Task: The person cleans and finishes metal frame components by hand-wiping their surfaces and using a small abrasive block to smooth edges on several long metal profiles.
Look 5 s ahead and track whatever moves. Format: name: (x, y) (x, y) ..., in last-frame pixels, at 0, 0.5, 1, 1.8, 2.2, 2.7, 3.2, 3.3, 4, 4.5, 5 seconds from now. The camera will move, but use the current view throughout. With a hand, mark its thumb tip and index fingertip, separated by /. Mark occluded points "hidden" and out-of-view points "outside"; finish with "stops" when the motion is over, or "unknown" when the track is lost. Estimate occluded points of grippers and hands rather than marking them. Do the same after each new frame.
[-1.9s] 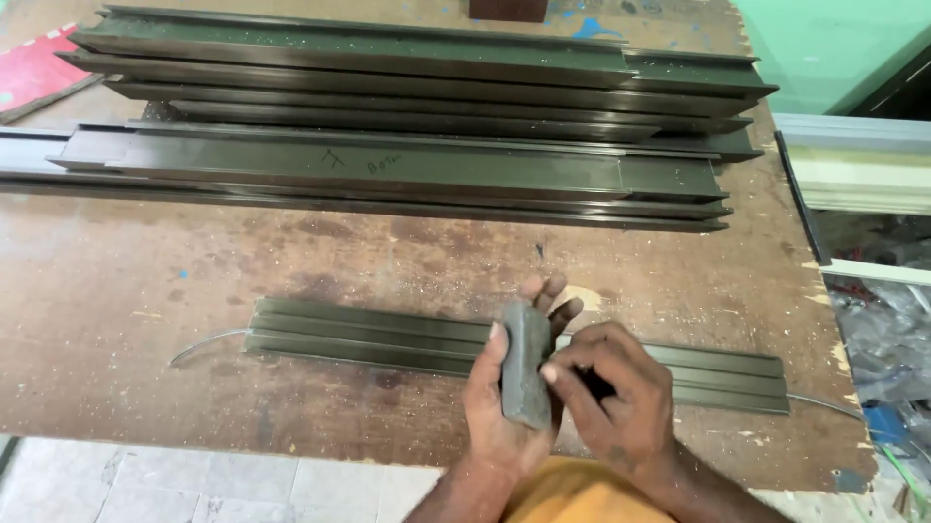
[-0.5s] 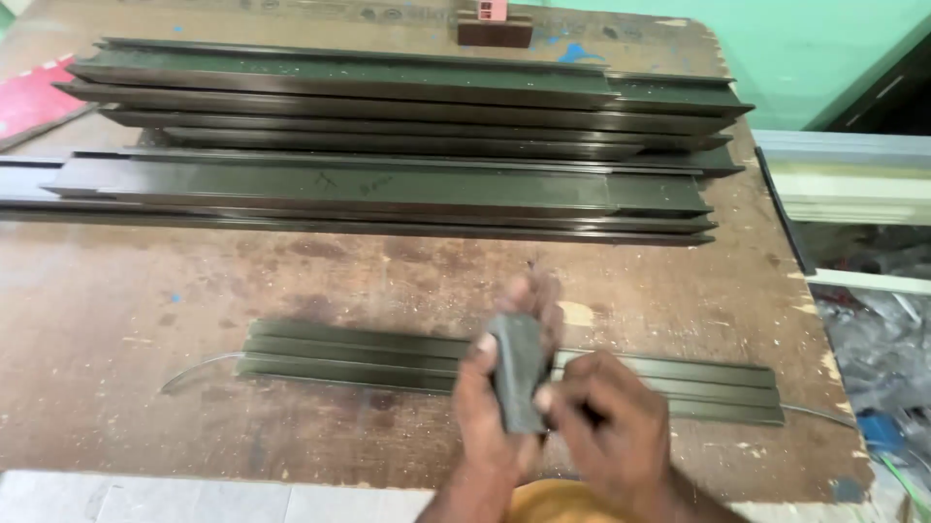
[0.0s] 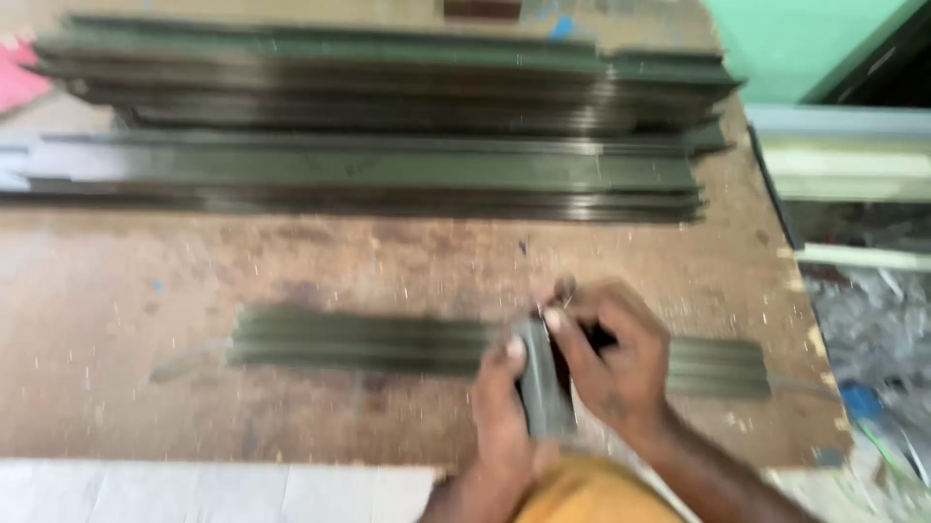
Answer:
grey abrasive stone block: (541, 378) (503, 350) (519, 376) (529, 392) (524, 392) (520, 387) (518, 367) (512, 371) (552, 387) (556, 382) (538, 381)
small rusty metal blade: (561, 317) (538, 366) (550, 365) (628, 337) (638, 335) (636, 338) (615, 357) (606, 365) (577, 345) (593, 305) (627, 344)
left hand: (492, 333)/(525, 282) (490, 334)/(525, 279) (490, 333)/(521, 282) (523, 358)/(536, 308) (521, 358)/(536, 312) (503, 346)/(532, 309) (506, 344)/(511, 326) (501, 343)/(515, 325) (513, 349)/(553, 318) (522, 352)/(560, 323) (503, 346)/(539, 317)
right hand: (541, 353)/(550, 351) (548, 354)/(554, 357) (551, 347)/(559, 355) (648, 296)/(616, 320) (657, 295)/(624, 326) (657, 305)/(623, 329) (603, 335)/(594, 326) (596, 342)/(590, 329) (557, 359)/(564, 340) (571, 345)/(577, 331) (620, 314)/(617, 316)

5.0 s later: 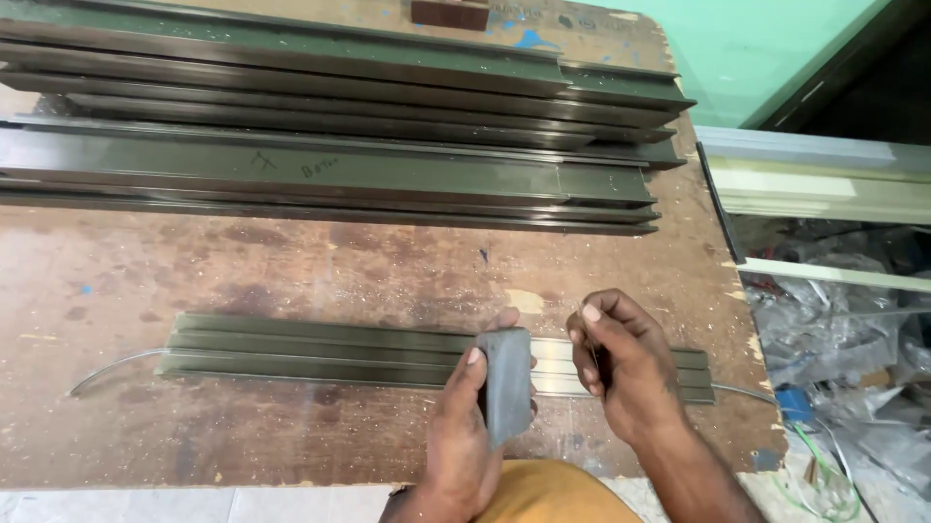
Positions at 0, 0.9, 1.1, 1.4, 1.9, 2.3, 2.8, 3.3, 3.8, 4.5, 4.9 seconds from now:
grey abrasive stone block: (506, 385) (510, 383) (518, 395) (516, 394) (500, 394) (498, 394) (495, 395) (485, 400) stops
small rusty metal blade: (594, 346) (555, 356) (542, 364) (532, 364) (510, 434) (531, 388) (496, 442) (511, 424) (541, 344) (583, 358) (589, 351)
left hand: (471, 350)/(507, 319) (477, 356)/(514, 330) (491, 362)/(530, 333) (490, 360)/(523, 331) (471, 345)/(506, 336) (469, 349)/(499, 336) (466, 349)/(495, 341) (459, 345)/(491, 342) stops
right hand: (587, 316)/(583, 318) (562, 365)/(557, 349) (552, 371)/(548, 344) (535, 379)/(536, 351) (527, 408)/(519, 385) (532, 404)/(519, 400) (537, 407)/(526, 397) (536, 404)/(540, 396) (525, 400)/(517, 388) (606, 353)/(566, 322) (614, 342)/(579, 311)

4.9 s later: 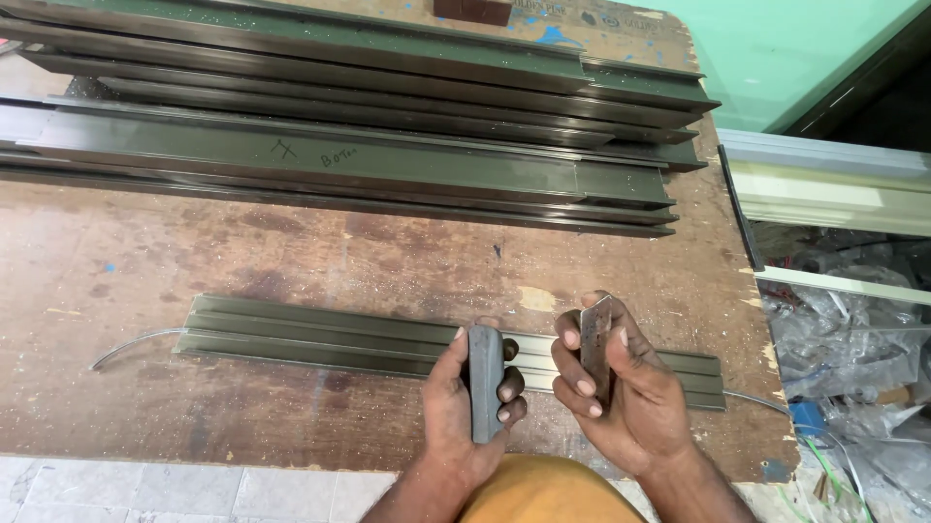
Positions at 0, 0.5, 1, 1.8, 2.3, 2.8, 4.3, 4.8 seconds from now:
grey abrasive stone block: (486, 384) (496, 382) (505, 385) (514, 401) (514, 400) (515, 386) (523, 395) (516, 388)
small rusty metal blade: (595, 343) (523, 386) (555, 335) (554, 375) (550, 359) (546, 343) (530, 365) (597, 342)
left hand: (462, 333)/(494, 328) (473, 329)/(508, 328) (491, 332)/(522, 335) (506, 345)/(536, 349) (508, 344)/(537, 350) (482, 337)/(525, 329) (488, 342)/(518, 338) (489, 341)/(521, 325)
right hand: (621, 335)/(587, 303) (542, 376)/(532, 358) (527, 363)/(547, 367) (546, 348)/(564, 357) (566, 332)/(587, 339) (546, 339)/(560, 342) (532, 341)/(548, 349) (589, 300)/(585, 320)

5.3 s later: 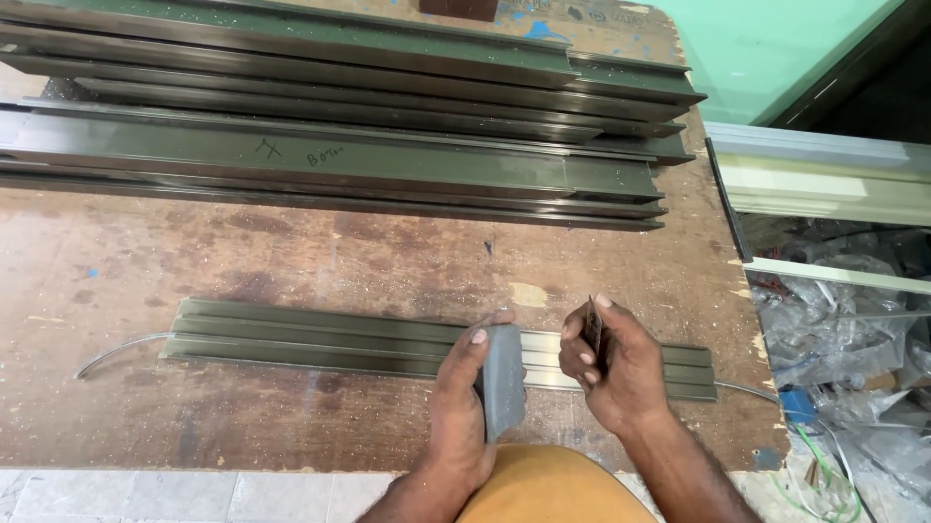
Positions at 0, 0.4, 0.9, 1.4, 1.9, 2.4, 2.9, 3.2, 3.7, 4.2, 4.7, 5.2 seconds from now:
grey abrasive stone block: (503, 382) (503, 382) (507, 375) (498, 377) (492, 380) (488, 385) (485, 381) (484, 386) (500, 389) (490, 379) (503, 385) (503, 386)
small rusty metal blade: (594, 334) (592, 339) (540, 335) (523, 380) (496, 404) (512, 382) (519, 344) (555, 354) (530, 365) (550, 350) (539, 385) (553, 342)
left hand: (479, 335)/(506, 319) (480, 334)/(507, 319) (480, 336)/(511, 317) (468, 330)/(501, 322) (461, 332)/(491, 323) (459, 331)/(489, 327) (455, 332)/(485, 322) (452, 333)/(487, 326) (515, 350)/(512, 325) (461, 329)/(506, 314) (470, 327)/(516, 321) (473, 328)/(518, 321)
right hand: (606, 298)/(576, 337) (602, 312)/(576, 343) (549, 343)/(546, 319) (532, 374)/(523, 359) (539, 377)/(519, 361) (535, 386)/(523, 370) (532, 388)/(512, 371) (558, 360)/(543, 350) (548, 359)/(528, 357) (560, 350)/(548, 343) (537, 380)/(563, 378) (540, 366)/(567, 370)

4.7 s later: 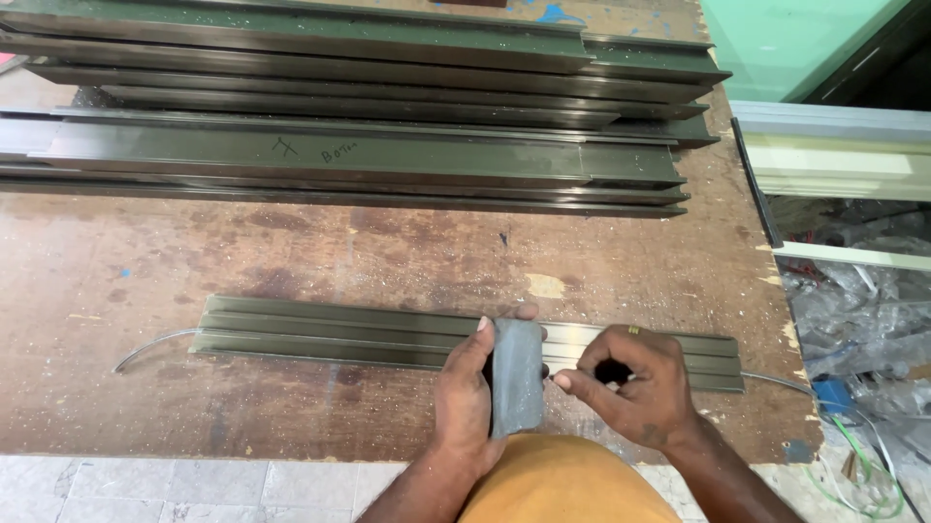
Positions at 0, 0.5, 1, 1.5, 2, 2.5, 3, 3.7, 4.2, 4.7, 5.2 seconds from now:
grey abrasive stone block: (516, 378) (516, 378) (521, 381) (530, 391) (523, 393) (527, 397) (523, 399) (492, 380) (525, 291) (679, 314) (671, 282)
small rusty metal blade: (554, 378) (567, 334) (578, 353) (546, 400) (533, 419) (533, 333) (543, 378) (606, 330) (685, 351) (730, 314) (736, 296)
left hand: (482, 319)/(530, 313) (484, 321)/(531, 312) (492, 325)/(538, 320) (498, 330)/(544, 328) (500, 329)/(545, 339) (501, 329)/(537, 344) (503, 327)/(536, 341) (472, 314)/(501, 329) (545, 275)/(535, 263) (677, 290)/(666, 275) (660, 283)/(672, 266)
right hand: (552, 372)/(578, 371) (554, 358)/(583, 362) (560, 359)/(582, 370) (554, 356)/(585, 362) (523, 404)/(554, 401) (535, 362)/(557, 370) (535, 351)/(557, 360) (609, 304)/(598, 320) (699, 335)/(688, 355) (729, 322)/(737, 306) (733, 306)/(734, 290)

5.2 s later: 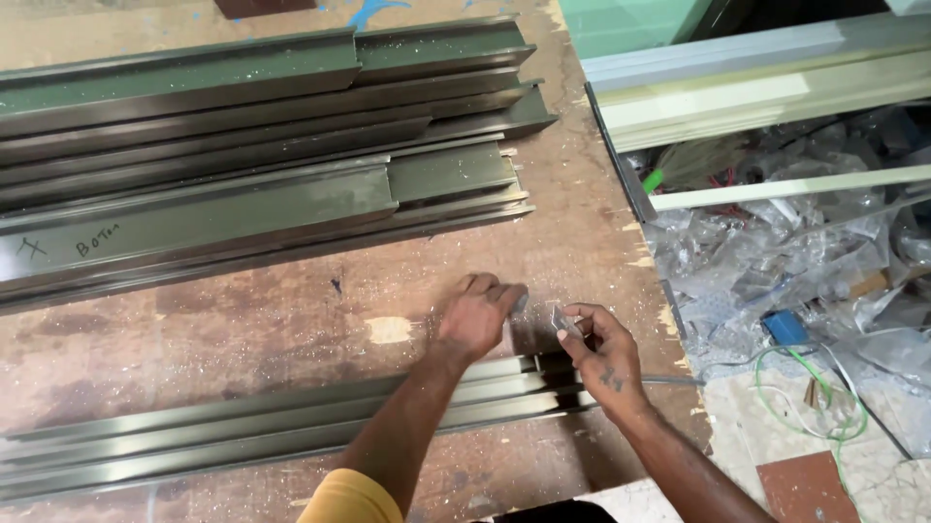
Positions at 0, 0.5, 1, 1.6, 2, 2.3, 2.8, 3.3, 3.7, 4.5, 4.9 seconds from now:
grey abrasive stone block: (512, 308) (493, 289) (494, 290) (498, 295) (492, 291) (490, 289) (491, 291) (490, 285) (493, 292) (494, 289) (488, 283)
small rusty metal blade: (563, 323) (500, 291) (500, 299) (507, 301) (493, 273) (497, 274) (493, 270) (488, 263) (504, 296) (504, 296) (495, 267)
left hand: (499, 310)/(511, 288) (500, 316)/(468, 267) (500, 322)/(476, 267) (504, 324)/(464, 253) (503, 326)/(465, 257) (505, 328)/(466, 258) (505, 325)/(464, 256) (503, 320)/(464, 253) (501, 321)/(463, 253) (500, 319)/(461, 251) (502, 324)/(465, 259)
right hand: (560, 336)/(562, 315) (502, 297)/(499, 280) (500, 300)/(497, 287) (500, 291)/(497, 281) (504, 290)/(500, 286) (503, 289)/(500, 282) (506, 286)/(507, 284) (499, 273)/(495, 268) (505, 282)/(499, 273) (499, 275)/(498, 272) (504, 281)/(503, 280)

